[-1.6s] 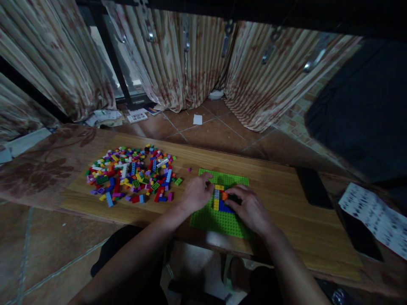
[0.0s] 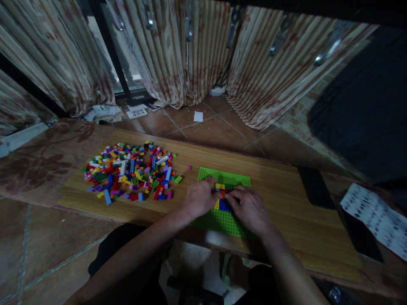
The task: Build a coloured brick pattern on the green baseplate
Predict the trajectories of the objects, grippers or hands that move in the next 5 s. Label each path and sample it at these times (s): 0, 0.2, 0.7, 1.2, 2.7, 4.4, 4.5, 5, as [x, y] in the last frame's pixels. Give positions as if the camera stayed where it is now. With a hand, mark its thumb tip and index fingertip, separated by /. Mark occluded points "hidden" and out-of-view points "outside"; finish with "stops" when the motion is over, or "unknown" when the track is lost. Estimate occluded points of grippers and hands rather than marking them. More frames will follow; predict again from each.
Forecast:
left hand: [218, 194]/[217, 184] [217, 192]/[216, 183] [217, 192]/[216, 183] [217, 193]/[218, 182] [219, 190]/[215, 181] [213, 219]/[201, 225] [220, 227]/[203, 234] [218, 220]/[204, 228]

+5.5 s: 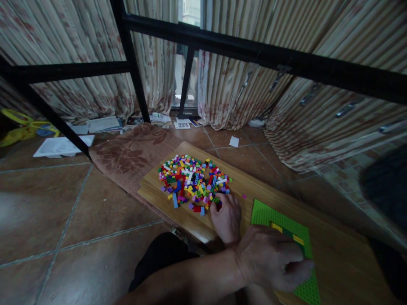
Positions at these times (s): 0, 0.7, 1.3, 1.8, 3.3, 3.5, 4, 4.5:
lime green brick: [216, 200] [258, 221] [314, 249] [306, 238] hidden [235, 214] stops
left hand: [313, 268]/[287, 268] [270, 199]/[254, 212] [304, 254]/[312, 252] [302, 241]/[301, 235] outside/[326, 286] outside/[321, 281] [338, 279]/[307, 257] [339, 272]/[303, 261]

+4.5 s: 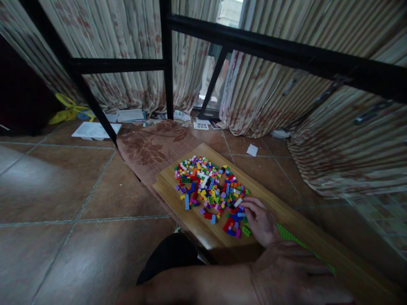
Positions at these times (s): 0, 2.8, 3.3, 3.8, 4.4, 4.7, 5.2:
long white brick: hidden [212, 182] [258, 208] [281, 227] [333, 277] [320, 281] [313, 278]
right hand: [246, 207]/[239, 207] [218, 184]/[215, 185] [273, 228]/[269, 231] [288, 231]/[280, 229] [350, 290]/[337, 282] [336, 296]/[323, 287] [319, 292]/[312, 291]

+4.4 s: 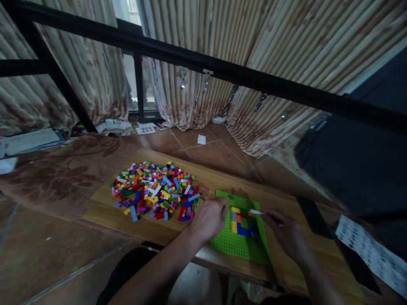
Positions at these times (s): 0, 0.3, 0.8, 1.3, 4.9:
long white brick: [255, 212] [252, 219] [248, 220] [247, 223] [196, 224]
left hand: [225, 209]/[228, 208] [232, 215]/[233, 215] [238, 216]/[238, 218] [236, 215]/[236, 217] [235, 213]/[238, 208]
right hand: [262, 214]/[258, 213] [259, 223]/[254, 221] [251, 227]/[248, 229] [251, 229]/[251, 229] unknown

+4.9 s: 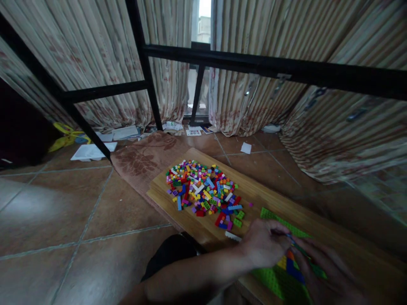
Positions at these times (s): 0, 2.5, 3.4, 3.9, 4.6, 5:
dark green brick: hidden [321, 242] [319, 263] [314, 256] [317, 262] [305, 263]
left hand: [287, 241]/[292, 238] [243, 217]/[244, 215] [317, 261]/[317, 262] [309, 255]/[311, 250] [294, 235]/[297, 234] [293, 243]/[297, 243]

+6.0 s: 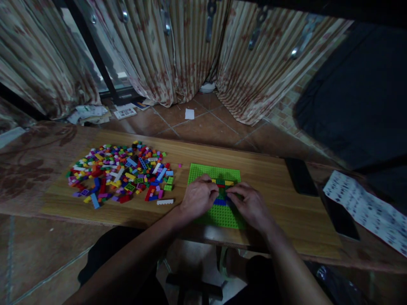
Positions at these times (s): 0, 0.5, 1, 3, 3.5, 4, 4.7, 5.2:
dark blue brick: [222, 202] [222, 202] [231, 239] hidden hidden hidden [220, 211] [222, 205]
left hand: [217, 192]/[218, 195] [217, 194]/[219, 193] [218, 194]/[216, 200] [72, 221]/[80, 219] [104, 219]/[112, 214] [172, 212]/[177, 217] [209, 208]/[213, 210] [209, 204]/[212, 205]

